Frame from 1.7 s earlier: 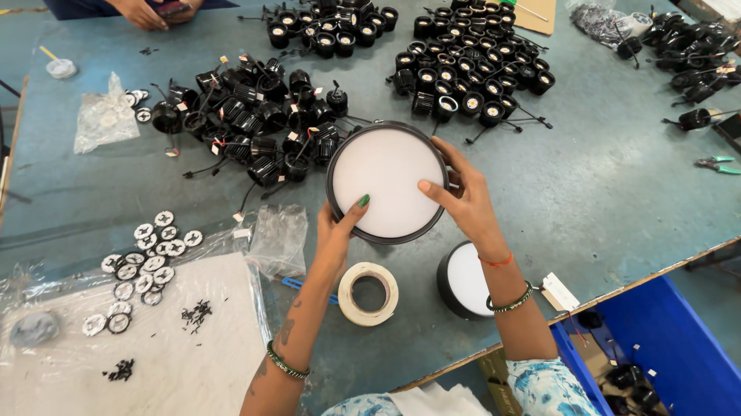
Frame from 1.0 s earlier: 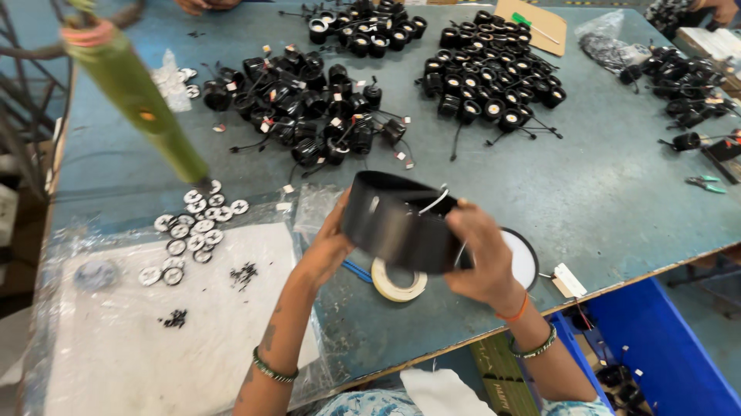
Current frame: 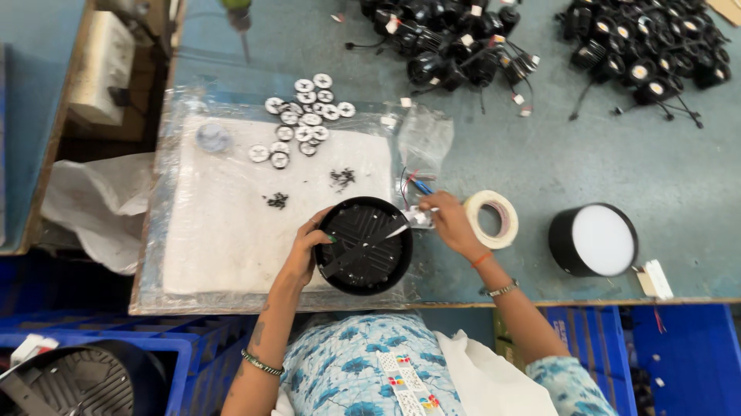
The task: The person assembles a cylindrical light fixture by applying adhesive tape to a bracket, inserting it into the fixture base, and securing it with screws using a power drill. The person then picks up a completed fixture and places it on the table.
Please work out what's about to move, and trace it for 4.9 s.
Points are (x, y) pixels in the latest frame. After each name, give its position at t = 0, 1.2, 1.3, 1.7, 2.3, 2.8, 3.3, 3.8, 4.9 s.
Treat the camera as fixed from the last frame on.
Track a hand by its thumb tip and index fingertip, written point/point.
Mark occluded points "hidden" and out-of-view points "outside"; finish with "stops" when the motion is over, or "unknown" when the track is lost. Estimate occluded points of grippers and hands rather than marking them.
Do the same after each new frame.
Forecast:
black cylindrical light fixture: (364, 246) (341, 237) (341, 237) (345, 239) (315, 229) (340, 224) (343, 226) (350, 223) (329, 220)
green electric screwdriver: (237, 14) (415, 43) (396, 53) (413, 52) outside outside (319, 20) (509, 117) (499, 152)
flat metal bracket: (364, 246) (341, 237) (341, 237) (345, 239) (332, 239) hidden hidden hidden hidden
white LED driver with wires: (419, 216) (412, 255) stops
left hand: (331, 235)/(343, 201) (288, 237)/(280, 226) (296, 250)/(284, 235) (311, 238)/(296, 231) (307, 234)/(267, 209) (350, 253)/(332, 200) (347, 252)/(324, 198) (363, 250)/(345, 206) (363, 247)/(349, 211)
right hand: (425, 205)/(418, 193) (442, 97)/(445, 36) (416, 76)/(394, 15) (400, 108)/(390, 76) (359, 207)/(373, 218) outside (312, 43)/outside (522, 155)/(431, 122) (520, 187)/(410, 159)

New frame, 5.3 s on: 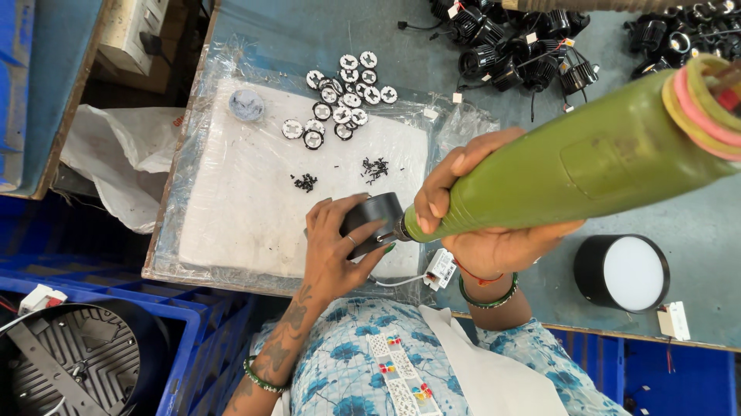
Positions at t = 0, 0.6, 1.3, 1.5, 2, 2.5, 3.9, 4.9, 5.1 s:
black cylindrical light fixture: (370, 225) (377, 221) (366, 213) (366, 213) (366, 213) (363, 221) (347, 229) stops
green electric screwdriver: (567, 168) (590, 130) (494, 117) (490, 121) (551, 93) (541, 100) (560, 177) (578, 119) (535, 85)
left hand: (386, 249)/(382, 222) (370, 231)/(367, 224) (326, 157)/(325, 151) (325, 156)/(324, 139) (398, 242)/(410, 198) (327, 252)/(317, 191) (388, 253)/(381, 209) (371, 246)/(366, 239) (362, 237)/(359, 233)
right hand: (595, 225)/(470, 167) (622, 195)/(506, 136) (495, 158)/(466, 94) (492, 154)/(466, 90) (555, 142)/(523, 83) (554, 149)/(513, 93) (585, 228)/(469, 171) (591, 186)/(517, 112) (502, 156)/(508, 86)

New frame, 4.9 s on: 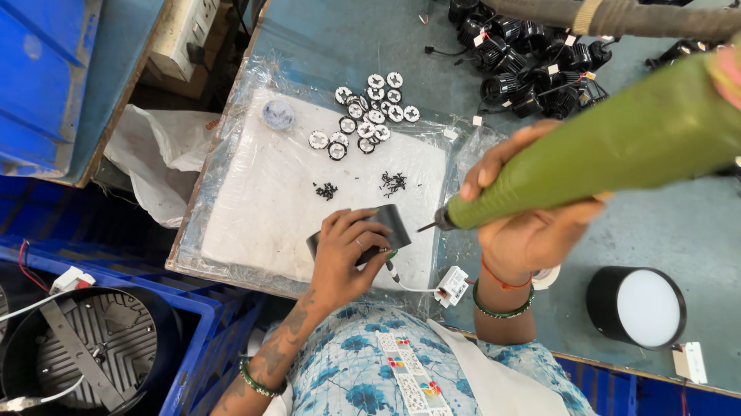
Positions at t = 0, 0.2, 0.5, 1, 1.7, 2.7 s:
black cylindrical light fixture: (365, 233) (365, 232) (371, 231) (358, 225) (359, 249) (360, 254)
green electric screwdriver: (596, 148) (555, 114) (473, 41) stops
flat metal bracket: hidden hidden hidden (365, 248) (355, 229) (417, 247)
left hand: (385, 256)/(382, 249) (378, 247)/(375, 242) (359, 239)/(359, 232) (326, 160)/(320, 151) (330, 216)/(335, 208) (375, 196)/(379, 187)
right hand: (606, 210)/(538, 137) (521, 177)/(530, 113) (381, 258)/(404, 198) (398, 221)/(390, 185) (355, 241)/(368, 226) (420, 238)/(399, 221)

